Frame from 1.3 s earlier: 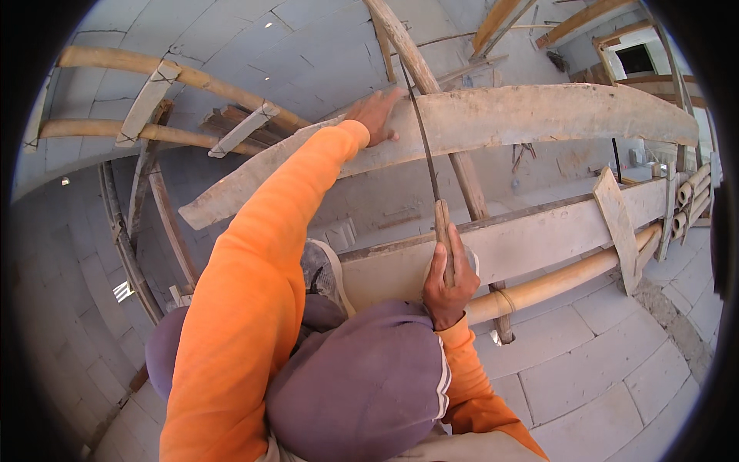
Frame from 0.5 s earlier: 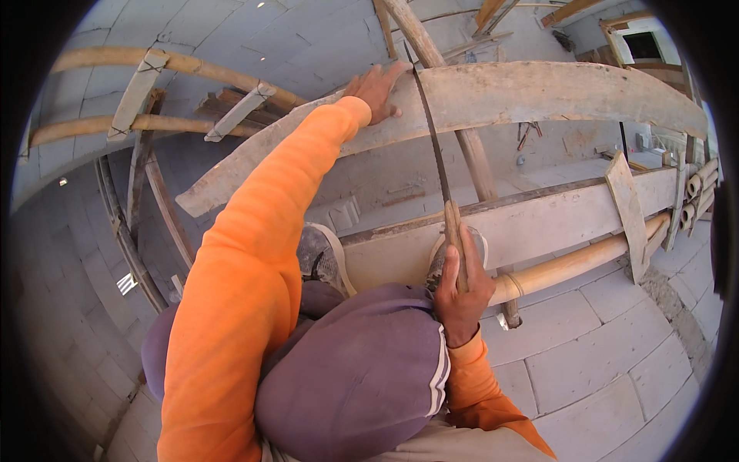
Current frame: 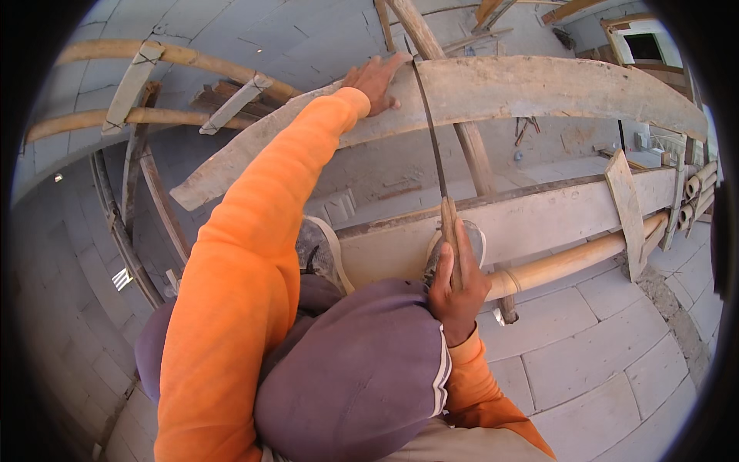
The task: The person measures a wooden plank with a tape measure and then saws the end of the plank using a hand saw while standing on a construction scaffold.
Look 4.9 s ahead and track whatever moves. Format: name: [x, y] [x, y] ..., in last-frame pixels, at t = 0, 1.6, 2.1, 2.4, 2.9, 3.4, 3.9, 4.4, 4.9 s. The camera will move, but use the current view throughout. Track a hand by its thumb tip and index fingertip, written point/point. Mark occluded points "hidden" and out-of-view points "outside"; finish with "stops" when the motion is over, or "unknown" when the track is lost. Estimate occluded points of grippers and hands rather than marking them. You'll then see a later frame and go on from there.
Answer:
hand saw with wooden handle: [442, 187] [442, 180] [442, 194] [440, 148] [441, 184] [439, 183] [436, 138] [439, 113] [440, 112]
left hand: [398, 102]/[407, 62] [391, 93]/[388, 68] [392, 101]/[387, 74] [396, 99]/[391, 71] [392, 98]/[387, 68] [394, 98]/[390, 68] [398, 99]/[394, 68] stops
right hand: [449, 239]/[463, 213] [452, 242]/[467, 212] [450, 243]/[463, 218] [450, 205]/[464, 178] [448, 230]/[461, 203] [444, 229]/[456, 203] [445, 198]/[458, 170] [447, 172]/[458, 143] [451, 165]/[459, 143]

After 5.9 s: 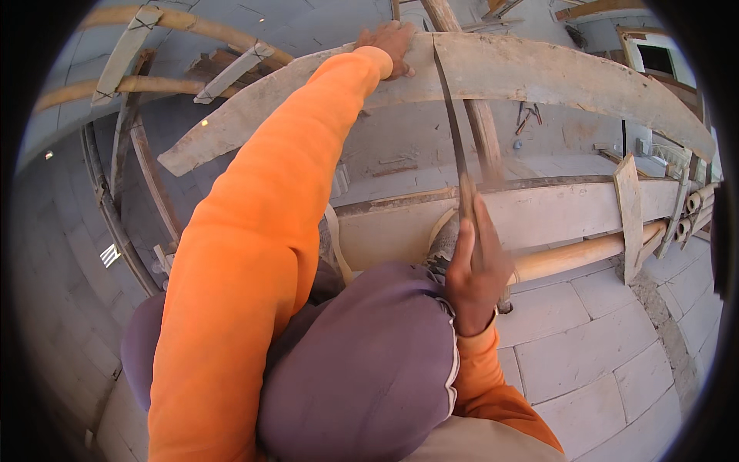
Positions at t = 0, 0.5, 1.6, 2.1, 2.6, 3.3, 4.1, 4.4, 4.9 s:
hand saw with wooden handle: [461, 164] [463, 196] [468, 106] [461, 108] [457, 128] [455, 179] [463, 203] [464, 115] [459, 144]
short end piece of wooden plank: [257, 103] [256, 105] [273, 98] [266, 103] [263, 106] [256, 109] [261, 107] [270, 102] [263, 106]
right hand: [471, 210]/[482, 183] [470, 246]/[483, 219] [471, 160]/[483, 135] [469, 151]/[481, 127] [466, 185]/[483, 165] [471, 229]/[485, 209] [470, 255]/[485, 235] [470, 162]/[482, 143] [470, 189]/[483, 170]

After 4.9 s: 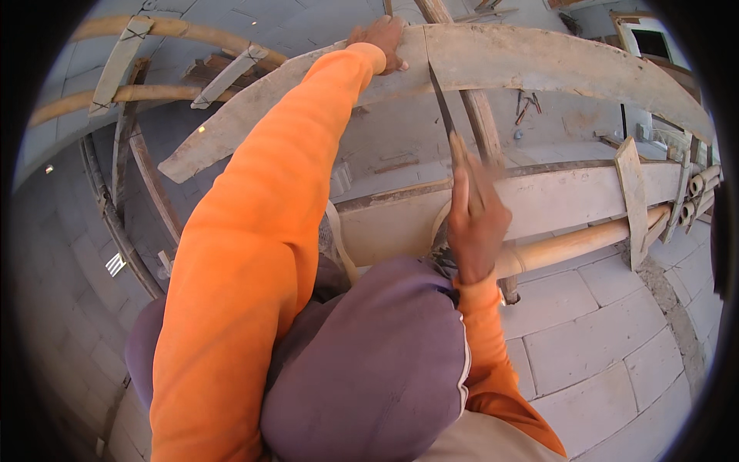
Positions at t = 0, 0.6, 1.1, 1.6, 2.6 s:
hand saw with wooden handle: [451, 132] [459, 200] [455, 164] [454, 115] [470, 177]
short end piece of wooden plank: [253, 109] [244, 112] [249, 111] [258, 106] [272, 125]
left hand: [407, 61]/[404, 31] [399, 64]/[396, 35] [403, 64]/[399, 35] [409, 64]/[404, 35] [404, 86]/[395, 58]
right hand: [465, 176]/[478, 156] [469, 242]/[481, 220] [468, 206]/[477, 186] [463, 164]/[473, 147] [474, 214]/[484, 193]

